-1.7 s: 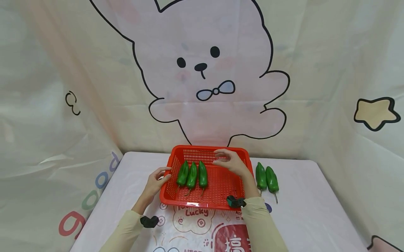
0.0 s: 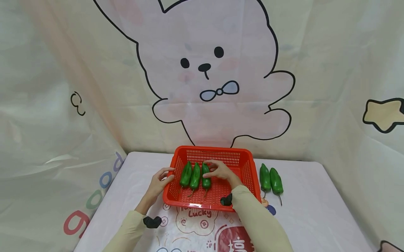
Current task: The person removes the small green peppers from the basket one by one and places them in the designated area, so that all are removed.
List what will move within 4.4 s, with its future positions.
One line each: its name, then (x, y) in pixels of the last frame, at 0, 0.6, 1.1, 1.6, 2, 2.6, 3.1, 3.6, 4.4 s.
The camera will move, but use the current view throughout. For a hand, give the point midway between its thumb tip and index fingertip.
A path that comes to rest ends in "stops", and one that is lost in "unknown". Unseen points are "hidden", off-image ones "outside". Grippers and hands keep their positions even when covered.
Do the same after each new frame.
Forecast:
small green pepper: (206, 178) (206, 178) (207, 178) (208, 176) (207, 173) (207, 167) (208, 164) (211, 163) (227, 160)
right hand: (206, 170) (204, 170) (204, 170) (206, 166) (207, 161) (209, 155) (211, 153) (214, 153) (230, 149)

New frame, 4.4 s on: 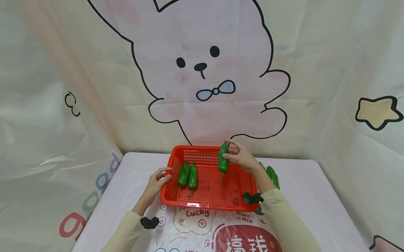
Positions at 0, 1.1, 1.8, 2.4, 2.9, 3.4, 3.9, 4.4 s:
small green pepper: (223, 159) (246, 163) (261, 167) (274, 171) (282, 174) (286, 175) (287, 177) (284, 180)
right hand: (227, 148) (251, 152) (266, 158) (279, 164) (287, 166) (292, 168) (292, 170) (289, 175)

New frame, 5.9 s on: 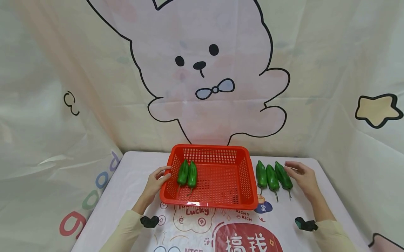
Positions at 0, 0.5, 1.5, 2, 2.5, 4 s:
right hand: (290, 167) (276, 161) (250, 153) (235, 150) (226, 151) (206, 155)

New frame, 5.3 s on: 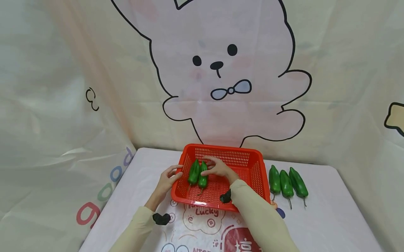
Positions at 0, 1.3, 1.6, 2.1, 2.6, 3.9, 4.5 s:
small green pepper: (203, 176) (204, 177) (206, 176) (210, 167) (220, 161) (248, 160) (268, 162)
right hand: (205, 166) (205, 168) (207, 165) (213, 155) (223, 150) (252, 148) (273, 149)

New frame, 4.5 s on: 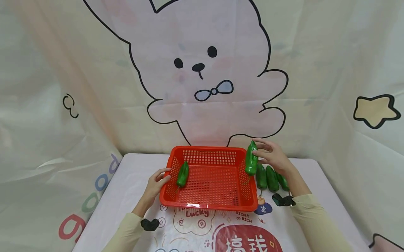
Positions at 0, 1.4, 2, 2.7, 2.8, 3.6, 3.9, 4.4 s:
small green pepper: (252, 159) (284, 170) (294, 175) (297, 178) (297, 178) stops
right hand: (256, 147) (291, 159) (300, 164) (301, 168) (300, 169) (297, 170) (299, 171) (305, 169)

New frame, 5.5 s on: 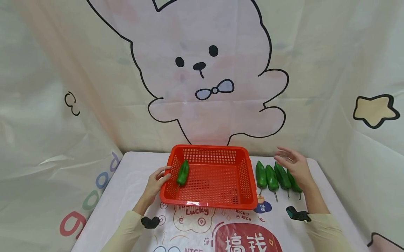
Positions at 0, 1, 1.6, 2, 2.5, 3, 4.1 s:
right hand: (281, 153) (243, 144) (225, 147) (214, 151) (205, 153) (196, 157) (188, 166)

